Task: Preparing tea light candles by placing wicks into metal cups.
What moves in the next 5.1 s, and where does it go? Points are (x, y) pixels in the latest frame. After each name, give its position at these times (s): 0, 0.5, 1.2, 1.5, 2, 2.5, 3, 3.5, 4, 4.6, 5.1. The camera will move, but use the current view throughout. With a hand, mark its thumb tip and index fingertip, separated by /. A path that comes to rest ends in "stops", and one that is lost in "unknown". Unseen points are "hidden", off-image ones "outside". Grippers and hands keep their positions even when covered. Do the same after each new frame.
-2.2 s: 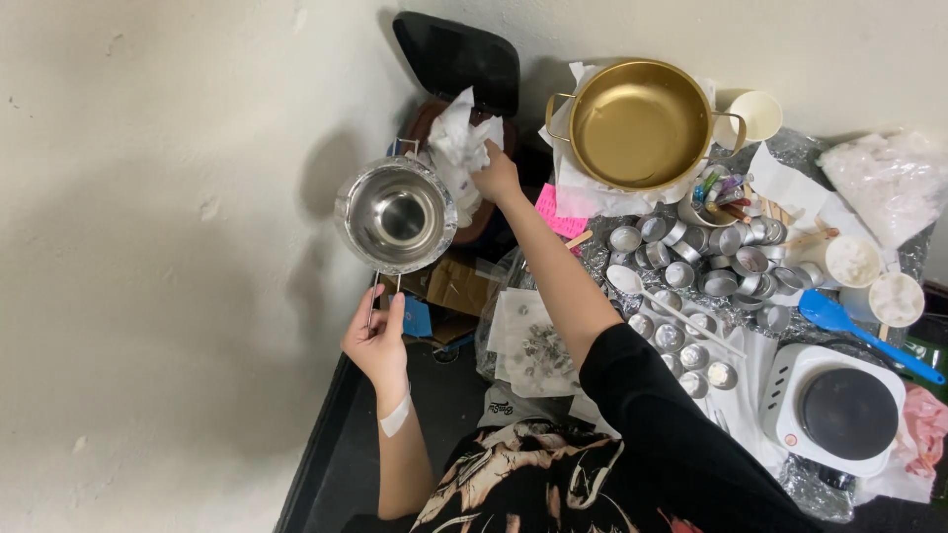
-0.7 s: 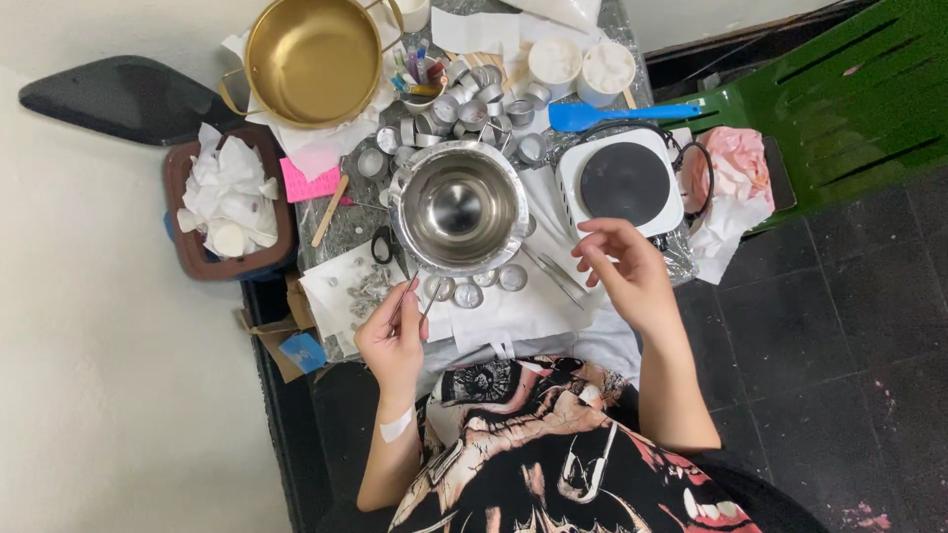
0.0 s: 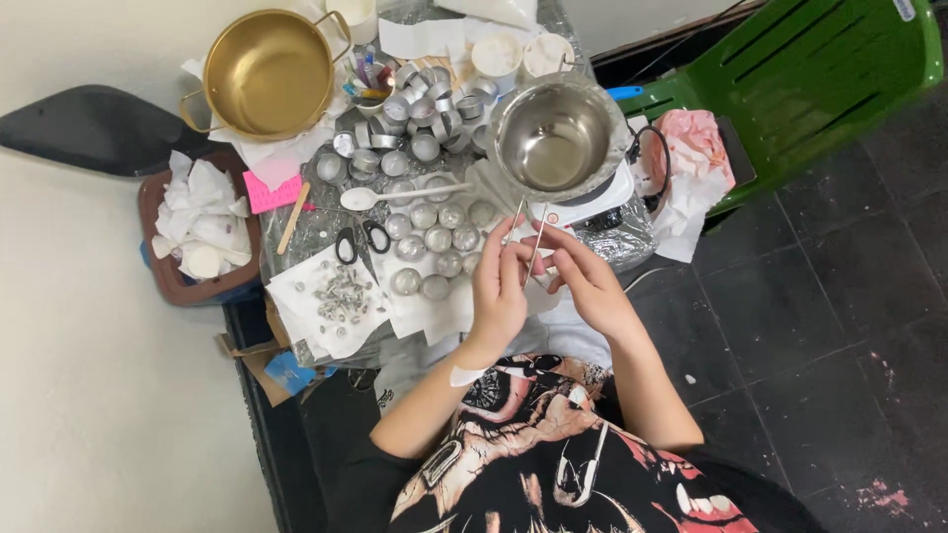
steel melting pot with wire handle: (555, 141) (587, 136) (581, 136) (573, 132) stops
short wick with metal tab: hidden hidden hidden hidden hidden hidden hidden hidden (358, 282) (355, 290) (397, 277)
left hand: (514, 248)/(520, 219) (567, 244)/(560, 209) (564, 302)/(568, 263) (463, 309)/(470, 285) (331, 306)/(319, 290) (369, 295)/(360, 291) (349, 285)/(343, 285) (356, 283)/(348, 283) (366, 294)/(347, 282) (361, 292)/(351, 287) (395, 284)/(393, 271)
right hand: (556, 256)/(537, 228) (589, 242)/(571, 224) (671, 207)/(648, 192) (673, 187)/(658, 173) (690, 197)/(689, 176) (565, 255)/(571, 243) (493, 279)/(484, 278) (374, 286)/(362, 274) (370, 284)/(367, 274) (372, 263)/(370, 256) (400, 283)/(401, 273)

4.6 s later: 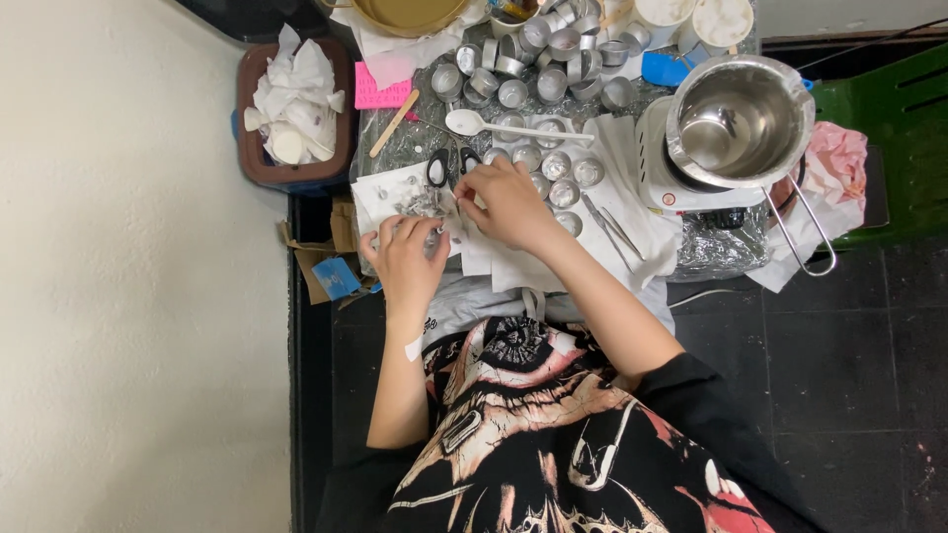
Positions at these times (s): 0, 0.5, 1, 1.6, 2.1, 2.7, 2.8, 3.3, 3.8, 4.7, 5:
short wick with metal tab: (440, 230) (489, 228) (501, 235) (506, 233) (500, 236) (565, 210) (567, 213) (562, 221) stops
left hand: (445, 234)/(437, 226) (484, 235)/(484, 221) (496, 244)/(495, 229) (501, 239)/(495, 238) (496, 242)/(489, 244) (469, 240)/(454, 214) (469, 241)/(453, 215) (468, 241)/(453, 217) (464, 241)/(450, 216) (448, 239)/(430, 215) (448, 238)/(432, 216)
right hand: (465, 207)/(464, 200) (494, 235)/(497, 225) (510, 250)/(508, 231) (514, 234)/(511, 232) (511, 241)/(514, 234) (569, 214)/(576, 205) (574, 216)/(578, 206) stops

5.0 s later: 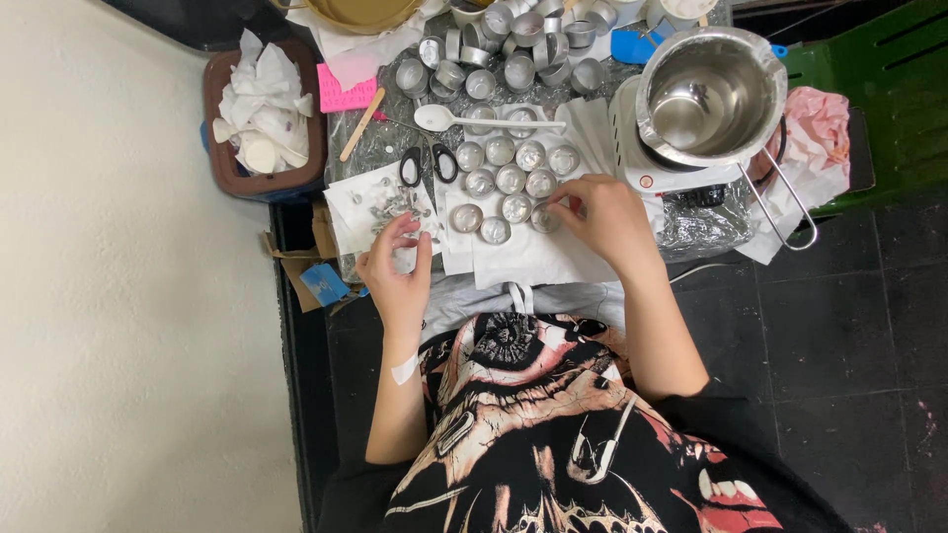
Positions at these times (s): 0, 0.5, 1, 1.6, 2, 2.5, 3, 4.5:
left hand: (428, 238)/(409, 218) (420, 243)/(416, 238) (426, 243)/(422, 228) (426, 242)/(423, 230) (427, 242)/(423, 230) (427, 243)/(424, 231) (428, 243)/(424, 230) (433, 231)/(428, 222)
right hand: (552, 213)/(555, 202) (571, 181)/(572, 174) (560, 190)/(564, 185) (550, 218)/(553, 210) (549, 221)/(550, 212) (559, 230)/(560, 222) (564, 238)/(560, 231) (554, 210)/(554, 193)

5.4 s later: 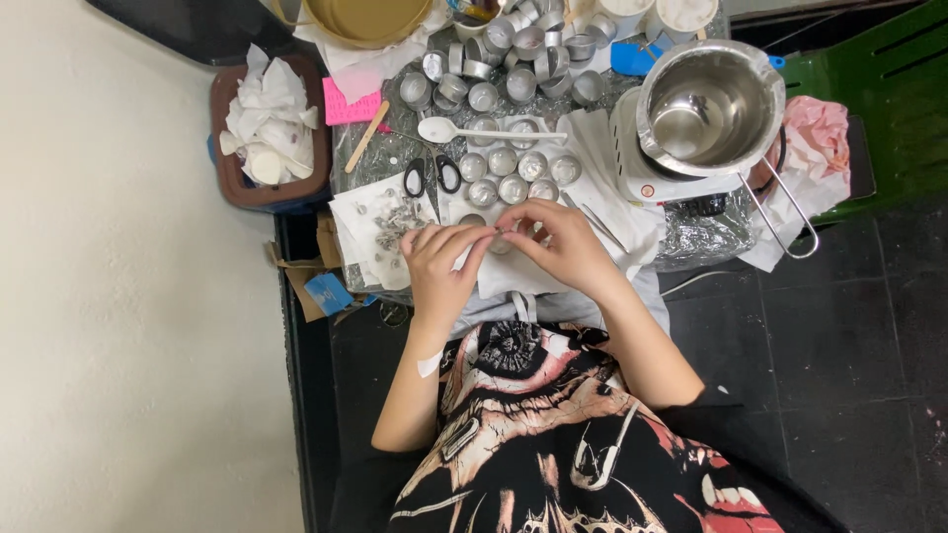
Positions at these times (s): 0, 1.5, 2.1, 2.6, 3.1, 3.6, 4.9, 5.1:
short wick with metal tab: (496, 231) (521, 194) (524, 197) (522, 205) (520, 213) stops
short wick with metal tab: hidden hidden hidden hidden hidden hidden (374, 203) (404, 209)
left hand: (491, 238)/(487, 230) (514, 207)/(519, 188) (518, 211)/(523, 190) (518, 212)/(516, 187) (412, 228)/(409, 217) (418, 224)/(411, 222) (380, 203)/(374, 204) (412, 211)/(414, 209)
right hand: (507, 238)/(504, 223) (589, 204)/(592, 195) (587, 207)/(590, 196) (584, 207)/(586, 199) (576, 209)/(578, 199) (575, 212)/(578, 201) (544, 226)/(544, 211) (479, 252)/(476, 222)

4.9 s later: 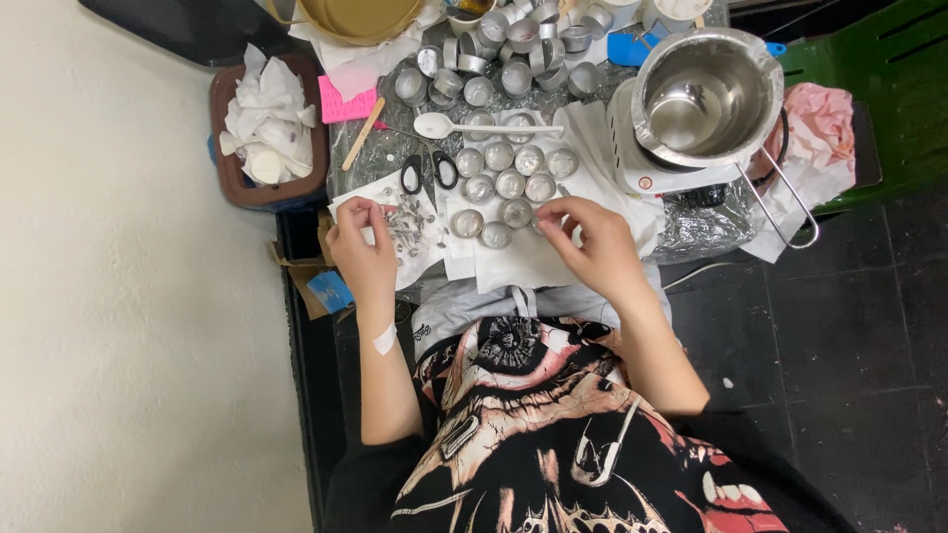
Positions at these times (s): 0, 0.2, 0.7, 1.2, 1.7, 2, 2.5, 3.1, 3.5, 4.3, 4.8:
short wick with metal tab: (370, 206) (400, 212) (472, 233) (472, 240) (479, 239) (474, 246) (493, 255) (489, 243) (461, 220) stops
short wick with metal tab: hidden hidden (480, 235) (479, 241) (488, 242) (498, 242) (503, 255) (502, 240) (540, 209) (538, 217) (538, 218)
left hand: (376, 206)/(371, 208) (408, 214)/(410, 211) (473, 245)/(454, 230) (469, 246)/(448, 237) (481, 250)/(454, 215) (467, 256)/(466, 237) (492, 260)/(486, 248) (483, 248)/(482, 239) (458, 225)/(453, 216) (467, 218)/(464, 211) (467, 222)/(462, 213)
right hand: (539, 225)/(539, 211) (475, 252)/(471, 223) (486, 242)/(489, 216) (492, 247)/(491, 230) (497, 247)/(496, 235) (504, 246)/(502, 234) (514, 258)/(506, 247) (512, 241)/(506, 229) (552, 215)/(550, 197) (546, 221)/(545, 207) (546, 222)/(544, 209)

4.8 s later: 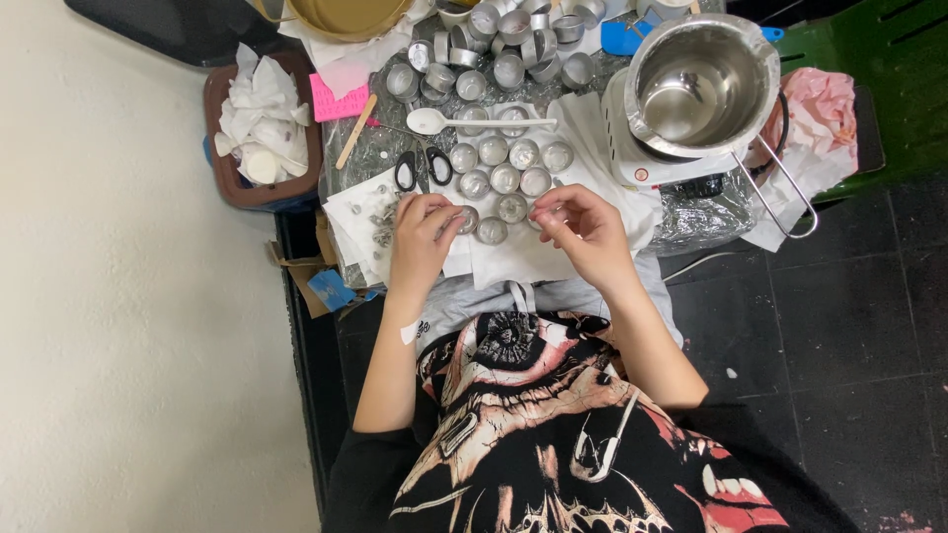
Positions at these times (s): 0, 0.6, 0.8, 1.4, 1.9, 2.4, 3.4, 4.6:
short wick with metal tab: (533, 215) (510, 224) (498, 244) (501, 238) (502, 244) (503, 236) (505, 225) (489, 226)
left hand: (463, 221)/(457, 211) (462, 248)/(464, 238) (487, 256)/(494, 247) (490, 247)/(482, 218) (494, 245)/(490, 237) (494, 237)/(493, 232) (486, 233)/(484, 217) (484, 236)/(479, 227)
right hand: (541, 219)/(540, 206) (519, 231)/(511, 216) (508, 250)/(501, 236) (517, 237)/(515, 227) (511, 254)/(514, 235) (508, 247)/(514, 228) (509, 231)/(513, 209) (497, 233)/(495, 218)

